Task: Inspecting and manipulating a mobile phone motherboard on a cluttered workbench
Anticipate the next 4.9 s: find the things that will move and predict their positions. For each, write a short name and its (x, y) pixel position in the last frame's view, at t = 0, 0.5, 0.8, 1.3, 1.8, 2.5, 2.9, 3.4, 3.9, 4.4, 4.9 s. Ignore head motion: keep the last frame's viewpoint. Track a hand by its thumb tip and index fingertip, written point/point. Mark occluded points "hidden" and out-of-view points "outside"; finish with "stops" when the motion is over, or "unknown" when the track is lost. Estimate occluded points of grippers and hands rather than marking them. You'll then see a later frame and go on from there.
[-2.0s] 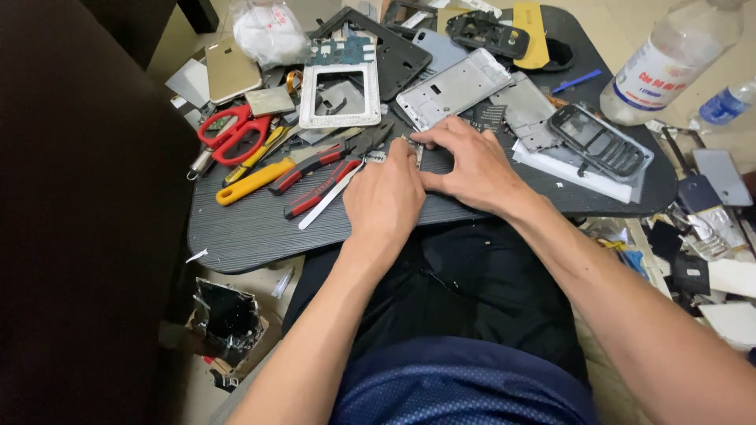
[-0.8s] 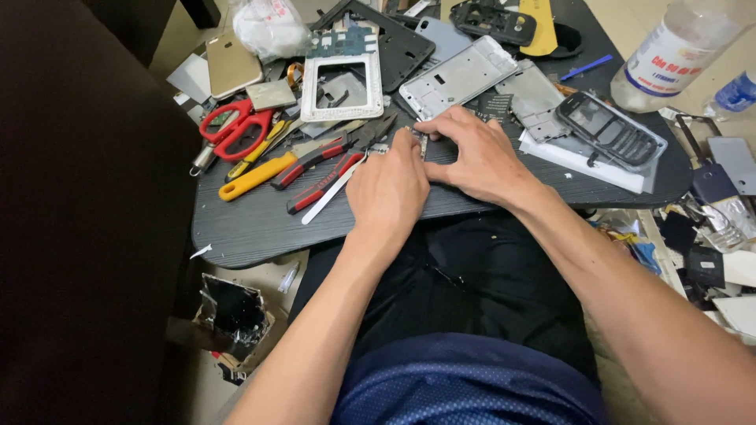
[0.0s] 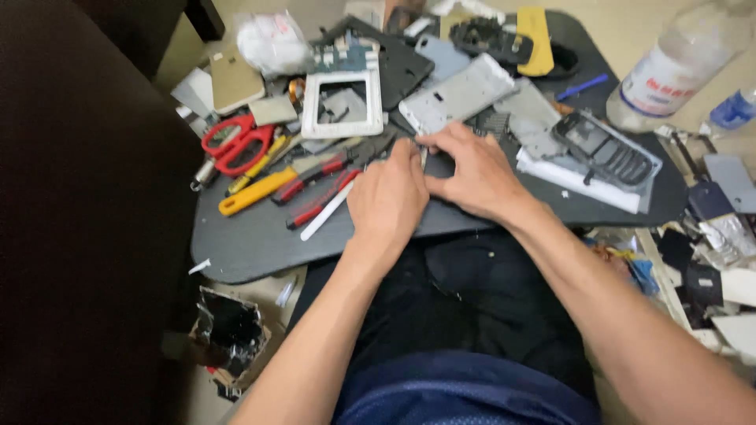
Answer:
left hand: (414, 158)/(408, 159) (414, 162)/(410, 162) (416, 164)/(411, 162) (414, 168)/(412, 167) (407, 167)/(414, 151) (405, 168)/(404, 165) (403, 170)/(403, 166) (407, 171)/(408, 167) stops
right hand: (414, 183)/(421, 141) (422, 184)/(417, 129) (426, 182)/(411, 143) (425, 185)/(417, 139) (424, 182)/(433, 153) stops

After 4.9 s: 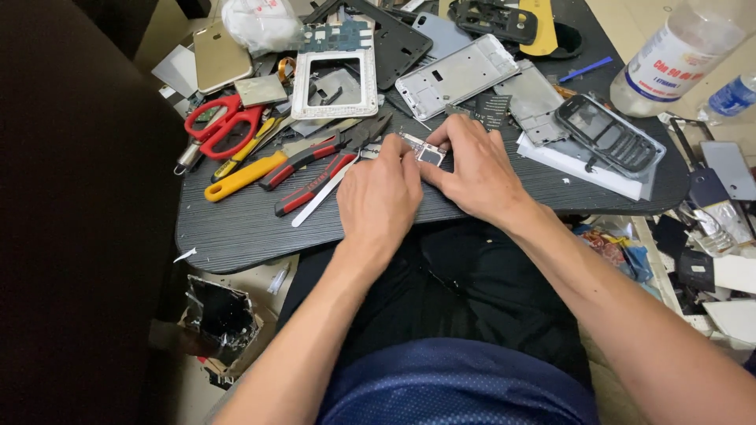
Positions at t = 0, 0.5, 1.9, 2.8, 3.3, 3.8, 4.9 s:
small phone motherboard: (423, 150) (424, 151) (425, 151) (423, 149) (428, 141) (423, 154) (425, 130)
right hand: (415, 167)/(430, 142) (415, 168)/(432, 143) (417, 169)/(431, 144) (415, 168)/(433, 143) (415, 161)/(443, 140) (430, 143)/(440, 140) (435, 137)/(434, 129)

